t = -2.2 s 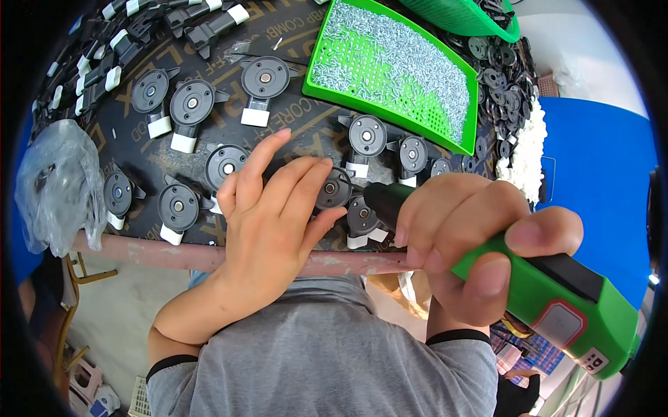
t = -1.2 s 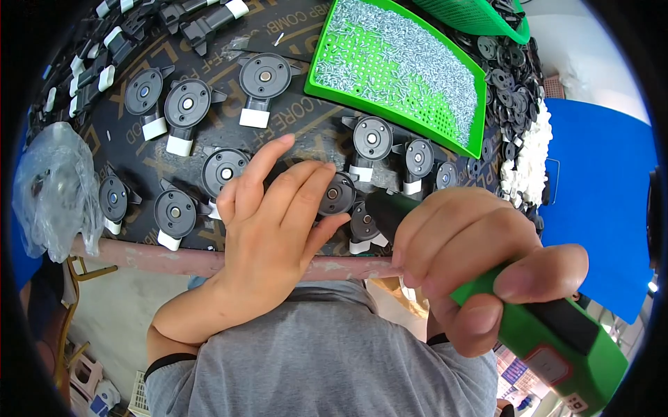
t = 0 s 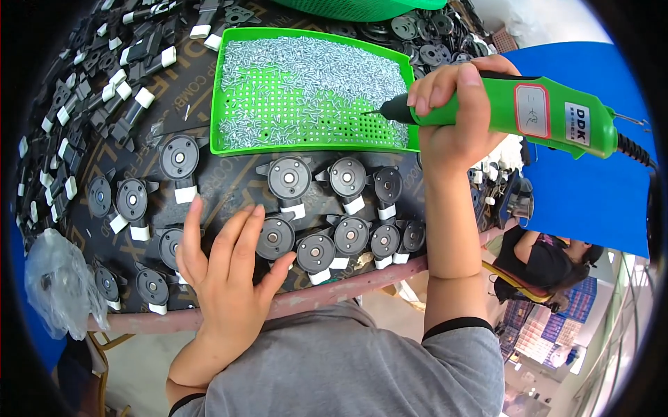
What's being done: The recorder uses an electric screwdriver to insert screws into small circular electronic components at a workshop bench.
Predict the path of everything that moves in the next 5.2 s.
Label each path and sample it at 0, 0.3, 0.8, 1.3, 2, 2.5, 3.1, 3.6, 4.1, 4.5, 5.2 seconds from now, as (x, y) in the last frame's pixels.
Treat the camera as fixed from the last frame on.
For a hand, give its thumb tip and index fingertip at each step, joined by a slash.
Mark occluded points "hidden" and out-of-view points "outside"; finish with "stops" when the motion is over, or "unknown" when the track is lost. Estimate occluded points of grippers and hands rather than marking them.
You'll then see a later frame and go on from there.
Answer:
green electric screwdriver: (503, 107) (559, 208) (375, 392) (345, 384) (353, 377) (328, 383) (509, 116) (507, 108) (524, 313) (395, 394) (385, 396)
right hand: (459, 69)/(481, 51) (594, 185)/(592, 137) (319, 381)/(340, 338) (304, 368)/(307, 315) (336, 374)/(329, 306) (313, 378)/(322, 310) (479, 78)/(495, 59) (472, 69)/(485, 54) (559, 327)/(584, 293) (357, 390)/(402, 362) (343, 392)/(378, 371)

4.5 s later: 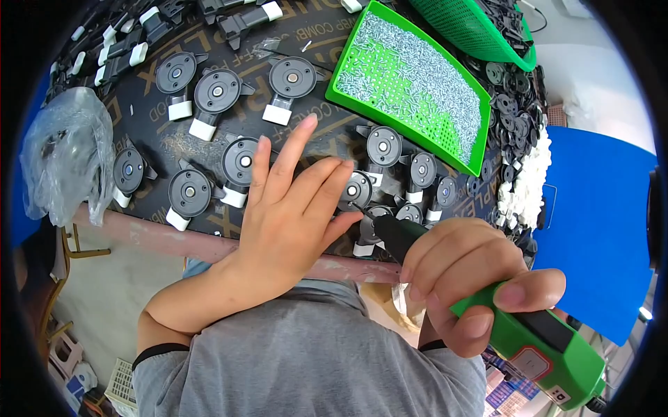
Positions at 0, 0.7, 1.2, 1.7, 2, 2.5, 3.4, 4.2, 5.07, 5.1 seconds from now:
green electric screwdriver: (506, 328) (504, 327) (507, 313) (565, 310) (558, 302) (534, 340) (505, 361) (503, 359) (483, 330) (481, 334)
round black component with white tab: (243, 162) (243, 162) (243, 162) (260, 164) (269, 166) (316, 190) (310, 194) (310, 193) stops
left hand: (344, 218)/(350, 167) (347, 215)/(349, 167) (347, 215)/(347, 166) (290, 203)/(291, 131) (261, 194)/(262, 154) (351, 252)/(361, 208) (333, 227)/(341, 223) (329, 226)/(333, 219) (310, 218)/(310, 170) (310, 219)/(310, 171)
right hand: (461, 334)/(518, 296) (450, 336)/(504, 301) (438, 322)/(494, 277) (573, 326)/(599, 294) (578, 302)/(596, 268) (559, 369)/(588, 338) (513, 406)/(557, 371) (519, 404)/(559, 367) (426, 319)/(486, 252) (417, 322)/(480, 255)

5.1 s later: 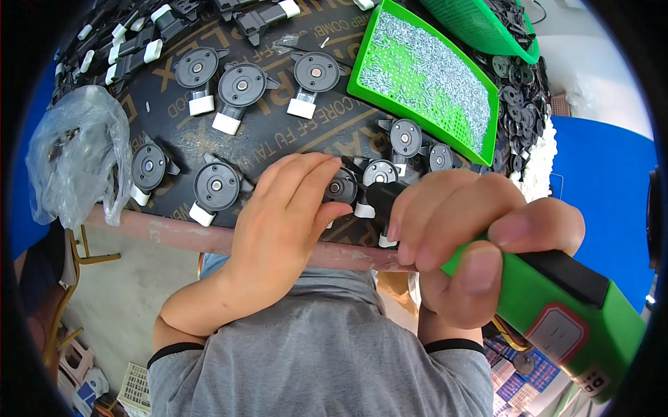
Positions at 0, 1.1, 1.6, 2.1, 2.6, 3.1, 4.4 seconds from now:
green electric screwdriver: (522, 290) (581, 179) (580, 207) (568, 191) (561, 179) (568, 289) (573, 177)
round black component with white tab: (337, 187) (358, 199) (350, 198) (350, 198) (350, 198) (364, 195) (368, 194)
left hand: (335, 211)/(335, 163) (371, 232)/(374, 173) (434, 144)/(443, 122) (434, 143)/(438, 116) (352, 218)/(402, 136) (362, 219)/(368, 166) (369, 226)/(363, 170)
right hand: (468, 285)/(513, 224) (577, 142)/(586, 137) (581, 190)/(588, 172) (555, 157)/(565, 147) (539, 144)/(554, 136) (557, 314)/(591, 279) (568, 153)/(574, 137)

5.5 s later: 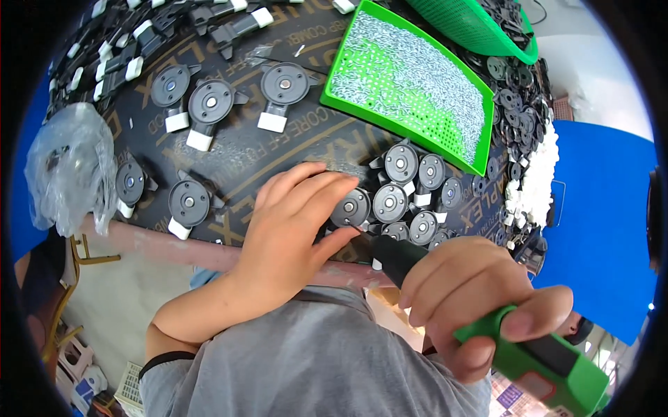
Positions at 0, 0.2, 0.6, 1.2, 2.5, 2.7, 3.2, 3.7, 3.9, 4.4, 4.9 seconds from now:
green electric screwdriver: (501, 346) (492, 346) (479, 348) (589, 210) (497, 343) (488, 336) (575, 303) (560, 166) (558, 168) (580, 250) (496, 340)
round black component with white tab: (350, 206) (348, 207) (352, 206) (387, 204) stops
round black component with white tab: (189, 202) (189, 202) (189, 202) (193, 205) (320, 210) (319, 211) (328, 214) (346, 216) stops
left hand: (344, 230)/(351, 178) (345, 232)/(352, 181) (345, 231)/(353, 180) (178, 228)/(189, 177) (328, 231)/(327, 184) (329, 232)/(327, 185) (336, 242)/(333, 191) (351, 252)/(346, 185) (346, 244)/(344, 187) stops
right hand: (461, 364)/(530, 325) (441, 353)/(509, 317) (418, 350)/(474, 310) (593, 172)/(600, 157) (446, 359)/(510, 301) (415, 350)/(479, 281) (581, 321)/(608, 274) (545, 129)/(558, 117) (543, 130)/(558, 119) (603, 245)/(618, 209) (446, 346)/(507, 304)

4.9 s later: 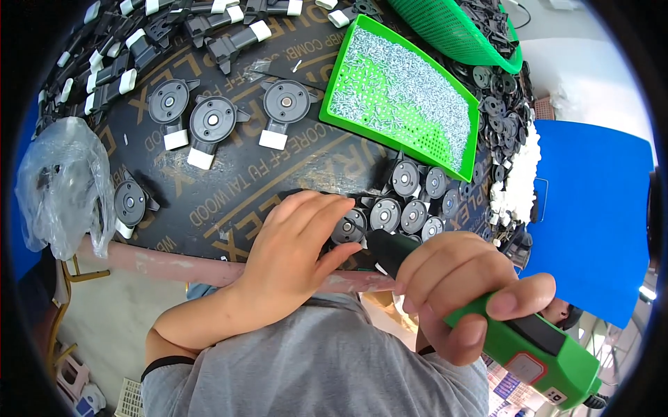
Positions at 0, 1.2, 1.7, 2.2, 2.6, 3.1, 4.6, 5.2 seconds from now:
green electric screwdriver: (499, 332) (555, 189) (543, 183) (576, 261) (490, 346) (495, 344) (487, 341) (563, 206)
round black component with white tab: (348, 226) (347, 224) (347, 226) (349, 228) (347, 225) (349, 225) (349, 225) (367, 236)
left hand: (349, 249)/(350, 201) (345, 251)/(342, 202) (343, 252)/(341, 201) (349, 256)/(347, 195) (345, 249)/(351, 201) (345, 250)/(354, 202) (343, 249)/(355, 205) (265, 134)/(281, 76)
right hand: (459, 340)/(506, 302) (546, 160)/(559, 147) (528, 145)/(542, 136) (584, 254)/(598, 224) (459, 355)/(510, 325) (470, 362)/(515, 331) (418, 353)/(474, 324) (562, 178)/(569, 167)

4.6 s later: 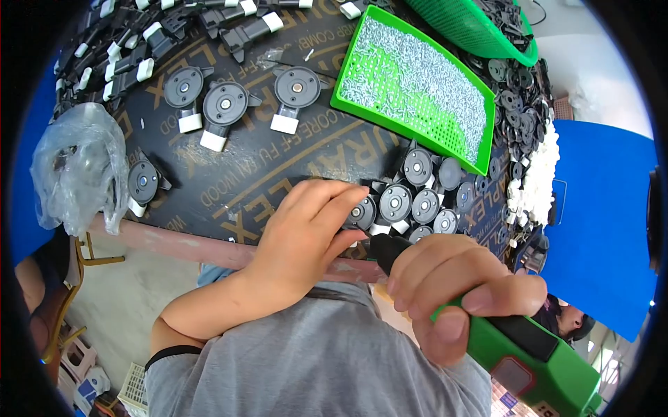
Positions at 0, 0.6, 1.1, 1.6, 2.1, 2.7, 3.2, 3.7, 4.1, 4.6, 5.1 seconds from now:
green electric screwdriver: (493, 334) (579, 199) (558, 175) (593, 272) (520, 271) (546, 258) (557, 165) (581, 202) (530, 270) (539, 242) (555, 161)
round black component with white tab: (358, 211) (376, 220) stops
round black component with white tab: (297, 88) (295, 92) (321, 181) (338, 185) (340, 184) (340, 188) (357, 191) stops
left hand: (352, 236)/(364, 191) (277, 119)/(292, 63) (313, 204)/(320, 155) (336, 205)/(342, 158) (342, 206)/(345, 159) (341, 210)/(345, 164) (361, 220)/(353, 158) (357, 215)/(356, 160) unknown
right hand: (416, 342)/(479, 312) (577, 169)/(584, 158) (538, 139)/(549, 131) (607, 275)/(625, 241) (477, 268)/(517, 212) (505, 251)/(540, 206) (540, 121)/(555, 115) (595, 192)/(601, 163) (480, 283)/(525, 229) (445, 212)/(492, 181) (537, 126)/(552, 113)

